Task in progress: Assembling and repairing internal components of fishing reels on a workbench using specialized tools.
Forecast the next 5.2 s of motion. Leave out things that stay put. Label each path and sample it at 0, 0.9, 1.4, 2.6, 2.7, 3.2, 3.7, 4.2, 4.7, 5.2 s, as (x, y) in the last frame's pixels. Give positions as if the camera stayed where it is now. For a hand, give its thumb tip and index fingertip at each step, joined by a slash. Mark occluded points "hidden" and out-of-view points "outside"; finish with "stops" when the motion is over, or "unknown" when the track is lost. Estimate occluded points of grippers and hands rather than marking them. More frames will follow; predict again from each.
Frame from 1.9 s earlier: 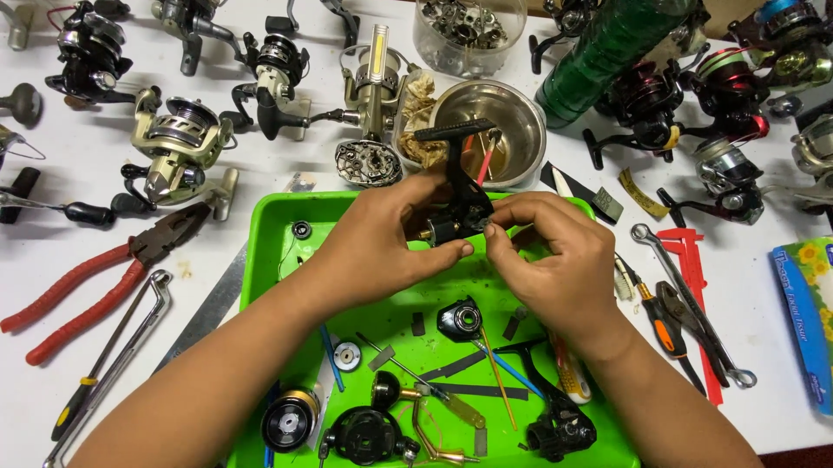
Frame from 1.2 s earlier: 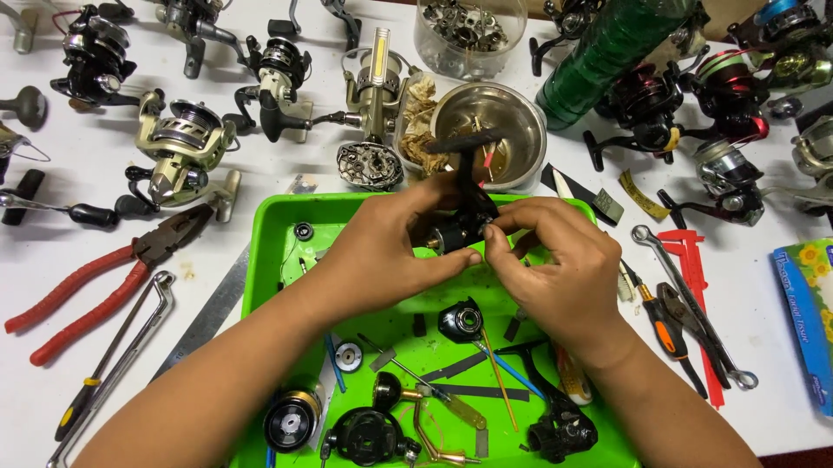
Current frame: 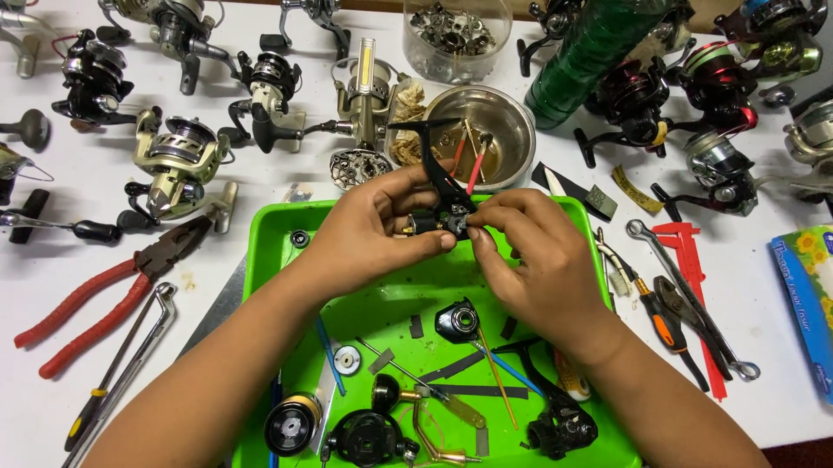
left hand: (449, 242)/(449, 170) (452, 242)/(454, 171) (449, 243)/(454, 171) (464, 253)/(456, 170) (465, 254)/(457, 170) (468, 255)/(463, 167) (463, 248)/(450, 160) (470, 261)/(458, 177) (468, 255)/(458, 166) (455, 234)/(450, 151)
right hand: (477, 224)/(472, 220) (473, 225)/(475, 222) (476, 224)/(477, 219) (490, 215)/(498, 211) (489, 216)/(498, 211) (484, 217)/(497, 215) (497, 206)/(504, 204) (491, 211)/(498, 215) (482, 209)/(498, 200) (478, 214)/(488, 209)

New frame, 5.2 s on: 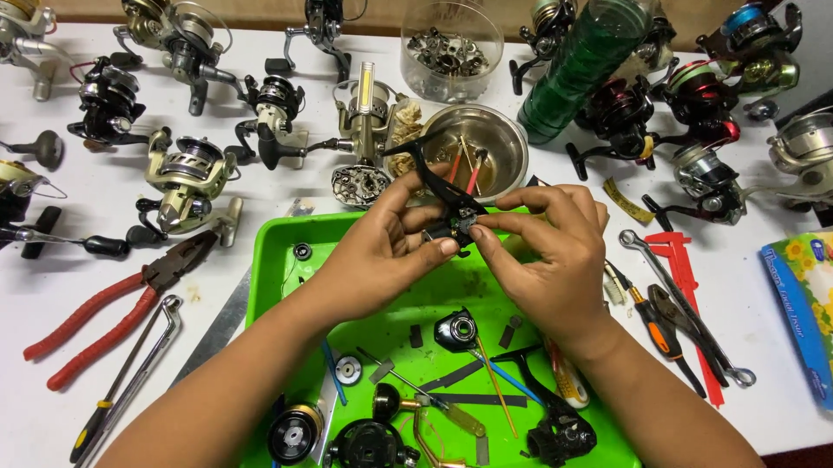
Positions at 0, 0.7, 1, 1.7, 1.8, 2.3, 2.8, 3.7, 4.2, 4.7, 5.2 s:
black fishing reel body: (457, 211) (452, 212) (449, 214) (444, 222) (444, 222) (441, 222) (442, 221) (436, 218) (437, 220) stops
small pink-handled brush: hidden hidden hidden hidden hidden hidden hidden (557, 323) (558, 310) (616, 268) (590, 269)
left hand: (451, 244)/(446, 166) (444, 238)/(444, 155) (442, 241)/(447, 163) (441, 252)/(448, 180) (449, 255)/(451, 177) (453, 255)/(449, 177) (446, 252)/(446, 178) (436, 237)/(437, 164) stops
right hand: (473, 225)/(482, 220) (473, 229)/(475, 228) (473, 234)/(466, 237) (466, 246)/(458, 237) (470, 239)/(465, 230) (468, 240)/(465, 238) (469, 239)/(468, 232) (581, 324)/(562, 302) (565, 313)/(560, 312) (589, 272)/(588, 268) (566, 269)/(569, 266)

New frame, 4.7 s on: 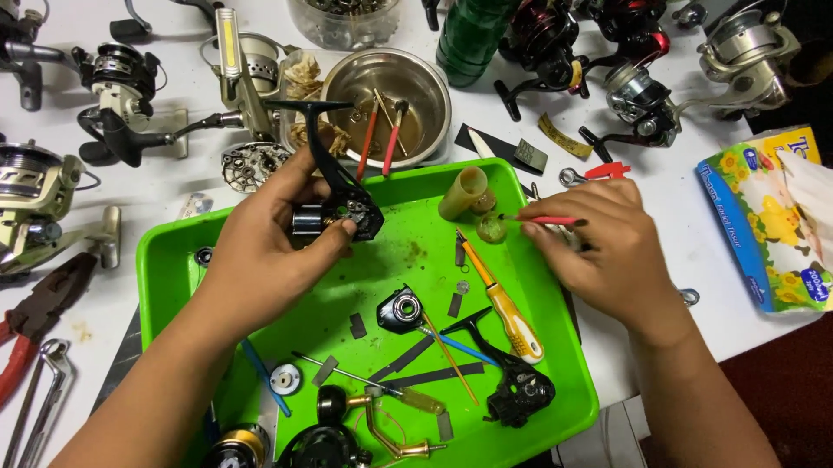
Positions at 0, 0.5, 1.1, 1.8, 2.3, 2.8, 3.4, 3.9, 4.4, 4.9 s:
small pink-handled brush: (549, 221) (525, 224) (579, 196) (430, 285) (434, 287) (438, 284) (435, 284) (436, 287) (441, 288) (460, 277)
left hand: (348, 223)/(331, 133) (349, 226)/(333, 140) (349, 226)/(334, 137) (351, 231)/(344, 151) (354, 232)/(343, 152) (353, 232)/(344, 151) stops
right hand: (523, 228)/(521, 224) (502, 227)/(504, 224) (554, 202)/(554, 189) (410, 266)/(408, 266) (412, 272)/(412, 267) (416, 266)/(412, 263) (418, 263)/(406, 266) (418, 265)/(406, 267) (420, 266)/(411, 266) (432, 264)/(431, 261)

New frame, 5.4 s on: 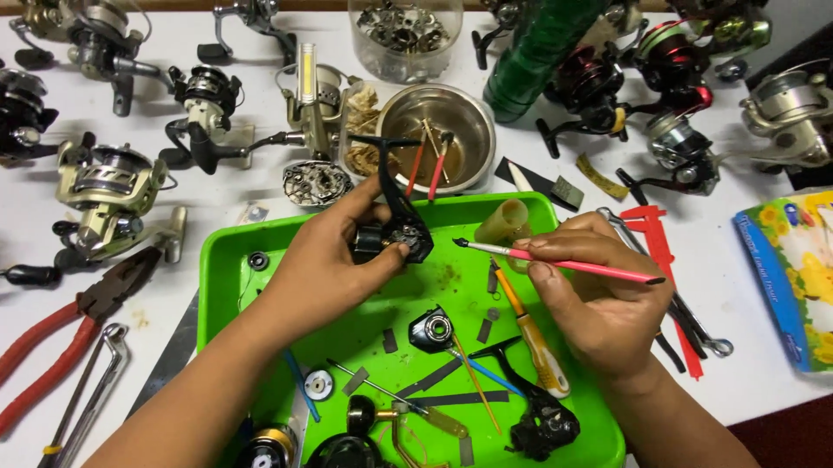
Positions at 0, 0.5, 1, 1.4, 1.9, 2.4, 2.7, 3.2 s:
small pink-handled brush: (560, 261) (619, 309) (551, 310) (559, 311) (539, 308) hidden hidden hidden
left hand: (404, 249)/(399, 172) (402, 247)/(396, 173) (400, 240)/(401, 168) (399, 240)/(398, 168) (388, 234)/(398, 169) (395, 247)/(397, 168) (402, 250)/(402, 167) (406, 255)/(398, 169)
right hand: (529, 262)/(533, 248) (595, 302)/(596, 293) (539, 314)/(537, 302) (563, 307)/(548, 300) (556, 323)/(539, 308) (449, 253)/(449, 246) (430, 246)/(422, 237) (422, 248)/(423, 233)

